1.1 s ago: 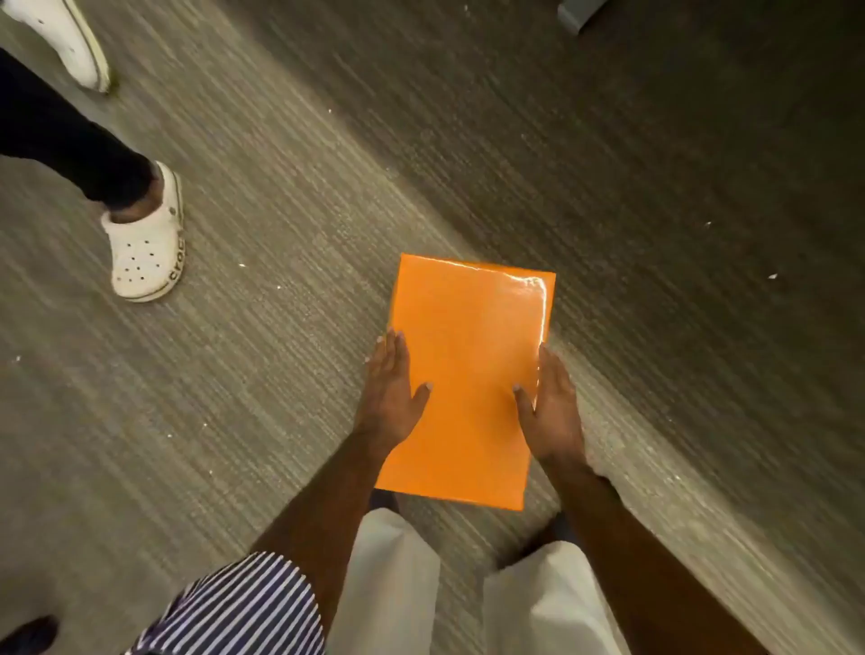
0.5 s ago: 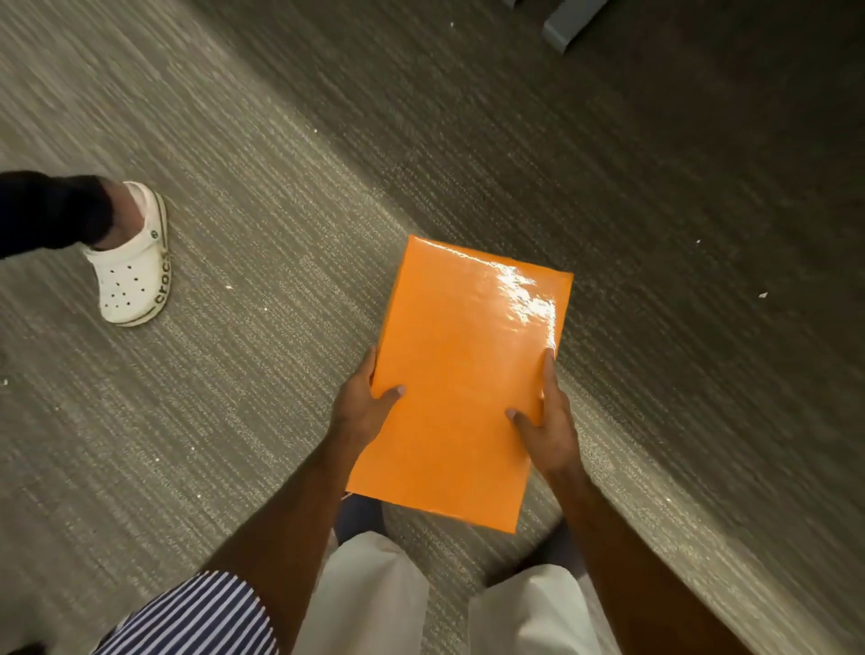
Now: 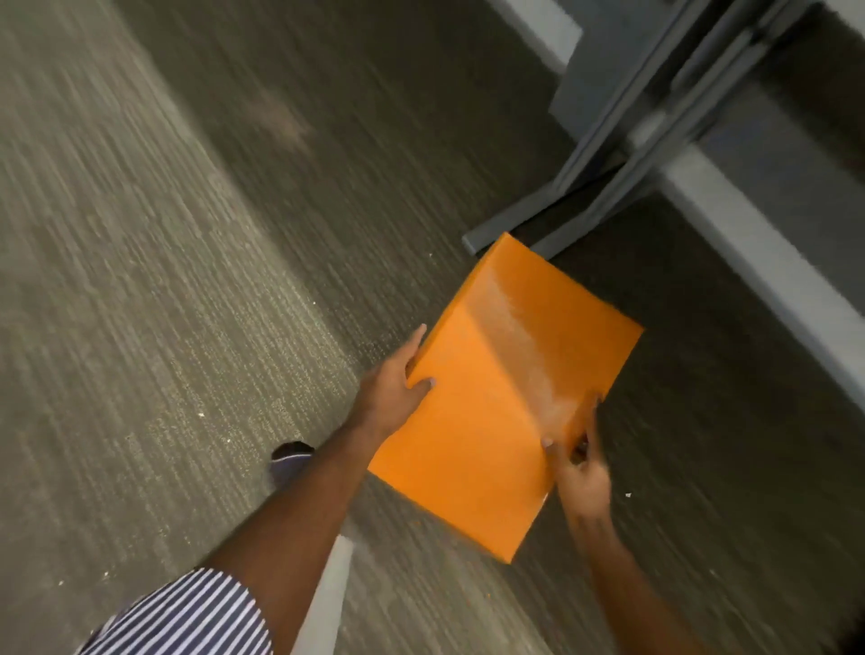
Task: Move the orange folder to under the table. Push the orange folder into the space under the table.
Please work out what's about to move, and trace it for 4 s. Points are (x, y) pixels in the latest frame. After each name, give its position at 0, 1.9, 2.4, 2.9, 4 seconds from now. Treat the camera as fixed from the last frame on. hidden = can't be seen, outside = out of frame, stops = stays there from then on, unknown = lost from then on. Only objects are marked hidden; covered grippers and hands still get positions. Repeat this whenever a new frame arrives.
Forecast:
orange box folder: (507, 394) hidden (592, 296) (610, 267) (607, 265)

